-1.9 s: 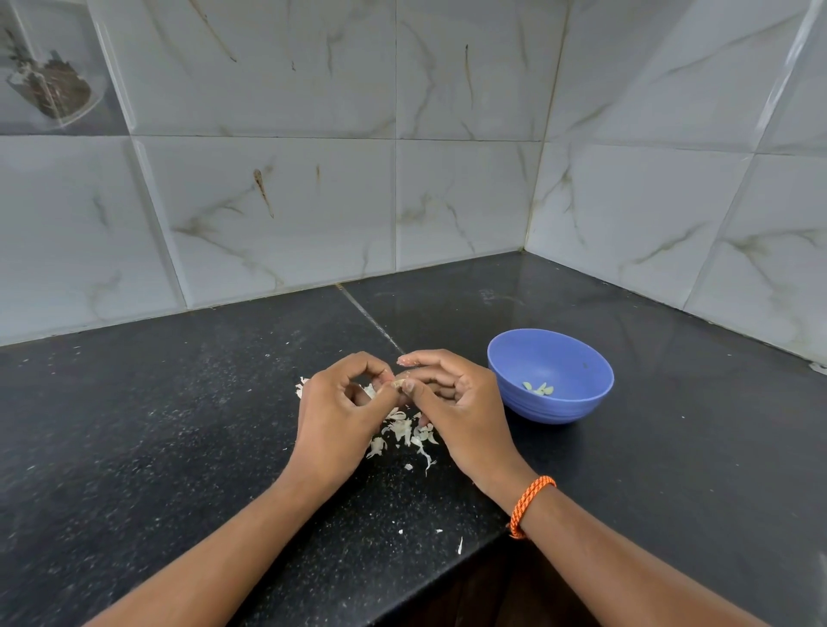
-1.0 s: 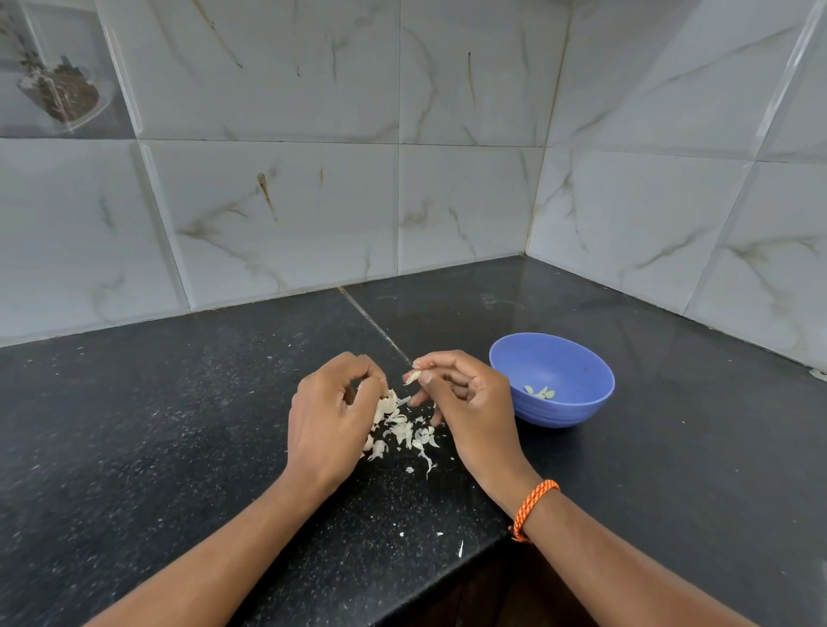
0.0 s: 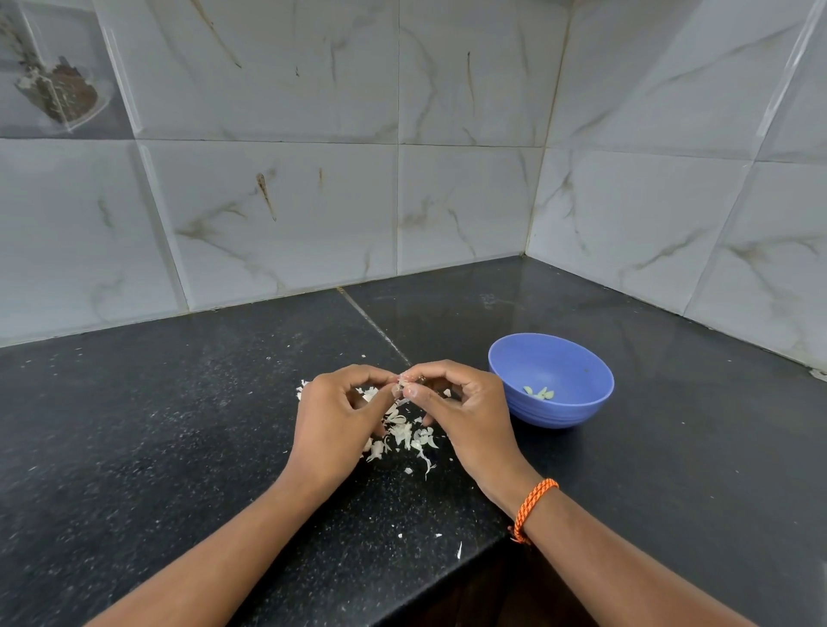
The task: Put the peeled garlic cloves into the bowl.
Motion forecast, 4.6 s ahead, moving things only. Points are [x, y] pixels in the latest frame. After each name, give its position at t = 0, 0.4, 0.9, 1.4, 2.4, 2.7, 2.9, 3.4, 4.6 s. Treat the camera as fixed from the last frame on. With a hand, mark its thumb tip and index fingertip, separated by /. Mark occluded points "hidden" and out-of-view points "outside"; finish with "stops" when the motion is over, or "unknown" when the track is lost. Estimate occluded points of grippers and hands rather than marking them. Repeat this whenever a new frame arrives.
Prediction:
left hand: [400, 381]/[403, 383] [398, 385]/[399, 392] [393, 383]/[399, 378] [387, 383]/[388, 390] [405, 377]/[407, 383] [401, 378]/[406, 385] [403, 378]/[409, 384] [399, 381]/[400, 391] [396, 390]/[397, 392]
right hand: [412, 385]/[409, 378] [416, 392]/[408, 357] [408, 388]/[408, 371] [403, 391]/[403, 380] [411, 383]/[407, 375] [413, 384]/[406, 375] [418, 384]/[407, 378] [413, 382]/[406, 378] [420, 384]/[411, 365]

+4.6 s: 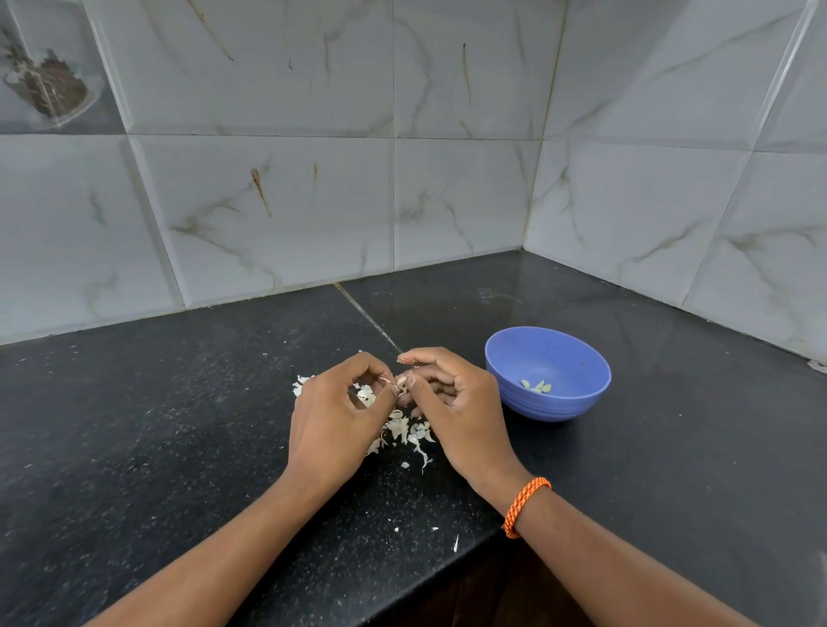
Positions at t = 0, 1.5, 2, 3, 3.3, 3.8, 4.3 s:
left hand: [391, 385]/[392, 386] [398, 385]/[402, 373] [394, 377]/[402, 373] [400, 382]/[398, 386] [394, 380]/[397, 388] [392, 385]/[392, 397] [390, 387]/[388, 399]
right hand: [416, 378]/[406, 359] [411, 377]/[409, 368] [409, 381]/[404, 363] [408, 381]/[403, 363] [406, 382]/[401, 377] [401, 386]/[393, 375] [400, 391]/[390, 375]

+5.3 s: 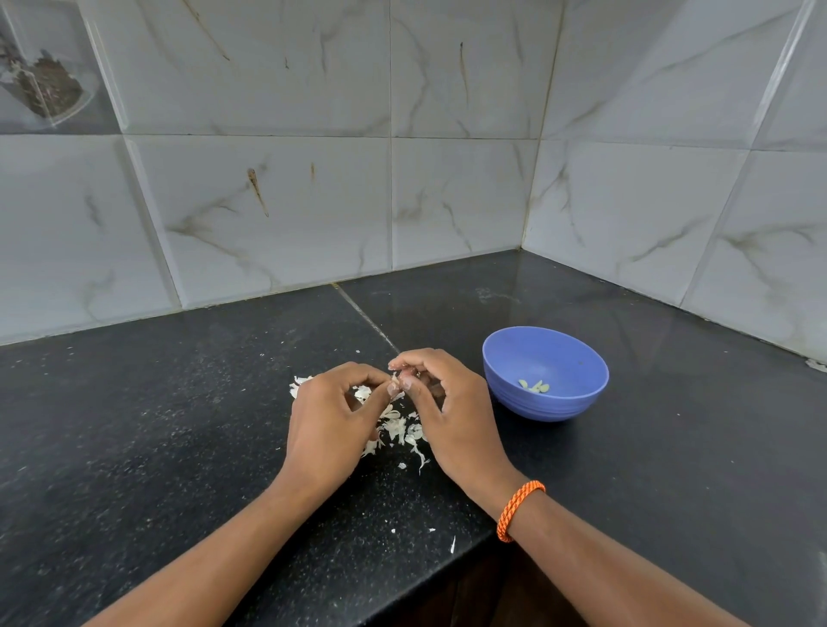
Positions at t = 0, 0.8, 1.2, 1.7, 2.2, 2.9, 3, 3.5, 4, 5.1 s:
left hand: [396, 379]/[399, 388] [385, 383]/[388, 379] [391, 381]/[377, 368] [383, 376]/[392, 369] [385, 376]/[389, 372] [390, 382]/[387, 367] [391, 382]/[389, 370] [399, 389]/[396, 379] stops
right hand: [410, 378]/[396, 366] [419, 366]/[405, 354] [404, 388]/[402, 351] [414, 362]/[422, 395] [406, 387]/[427, 366] [400, 381]/[405, 354] [398, 382]/[405, 353] [400, 385]/[405, 354] [407, 385]/[419, 364] [410, 376]/[413, 350]

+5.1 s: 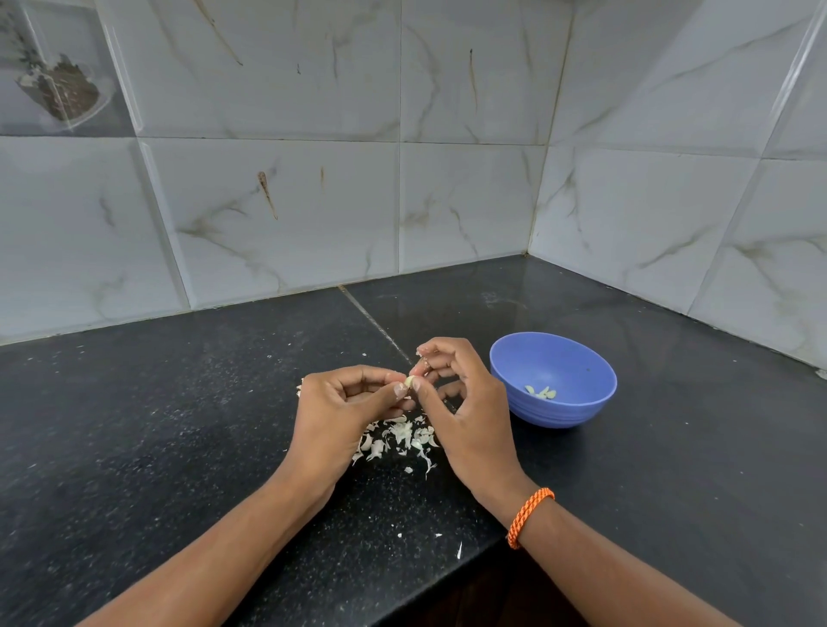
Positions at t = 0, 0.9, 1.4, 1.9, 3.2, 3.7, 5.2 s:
left hand: [404, 388]/[404, 381] [376, 374]/[385, 368] [373, 377]/[388, 375] [379, 384]/[395, 376] [399, 383]/[404, 391] [401, 387]/[406, 381] [397, 384]/[382, 350]
right hand: [417, 380]/[421, 354] [426, 384]/[417, 379] [435, 375]/[415, 379] [426, 392]/[407, 395] [419, 383]/[412, 386] [409, 389]/[410, 392] [414, 384]/[411, 331]

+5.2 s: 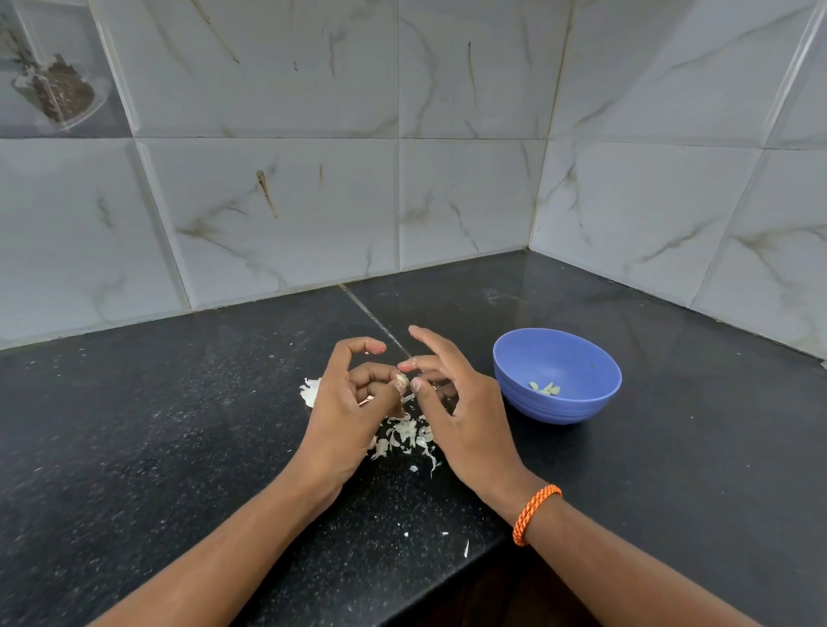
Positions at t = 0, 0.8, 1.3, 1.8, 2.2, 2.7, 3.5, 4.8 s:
garlic clove: [402, 380] [407, 381] [409, 388] [408, 387] [407, 388] [404, 380] [417, 370] [412, 392]
left hand: [401, 382]/[385, 349] [403, 381]/[406, 366] [411, 393]/[415, 376] [403, 386]/[404, 389] [409, 393]/[405, 392] [406, 382]/[406, 383] [400, 375]/[409, 378] [409, 392]/[409, 394]
right hand: [417, 382]/[414, 330] [413, 387]/[417, 337] [418, 389]/[411, 345] [412, 392]/[403, 344] [413, 388]/[418, 358] [435, 371]/[418, 345] [419, 375]/[433, 324] [420, 388]/[450, 375]

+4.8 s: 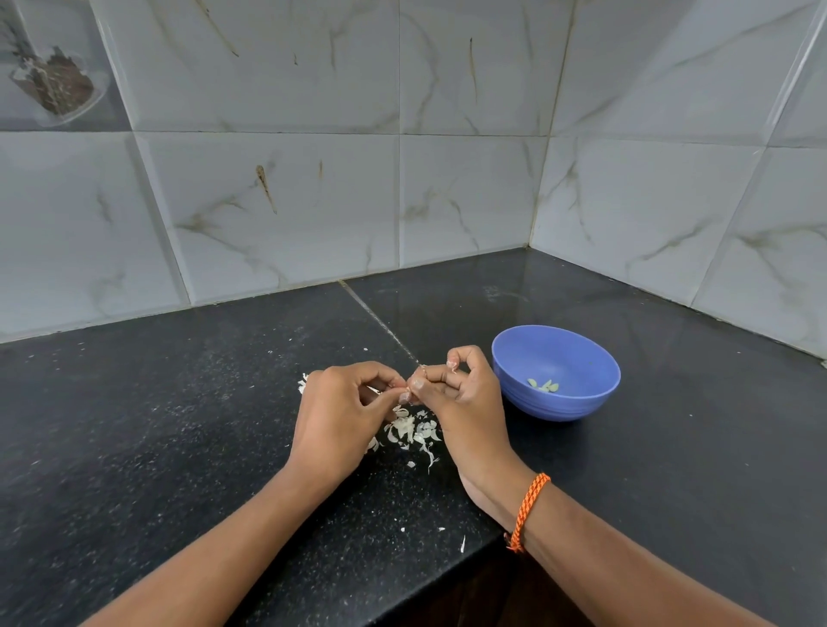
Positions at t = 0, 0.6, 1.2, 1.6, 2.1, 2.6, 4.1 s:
garlic clove: [410, 388] [409, 383] [403, 378] [404, 381] [401, 372] stops
left hand: [407, 388]/[406, 390] [400, 386]/[398, 382] [404, 379]/[394, 348] [411, 379]/[400, 344] [405, 374]/[392, 340] [398, 374]/[386, 341] [394, 367]/[364, 341]
right hand: [418, 384]/[447, 371] [425, 374]/[441, 354] [407, 373]/[442, 338] [413, 376]/[426, 342] [398, 373]/[422, 332] [401, 374]/[427, 337] [401, 374]/[420, 339]

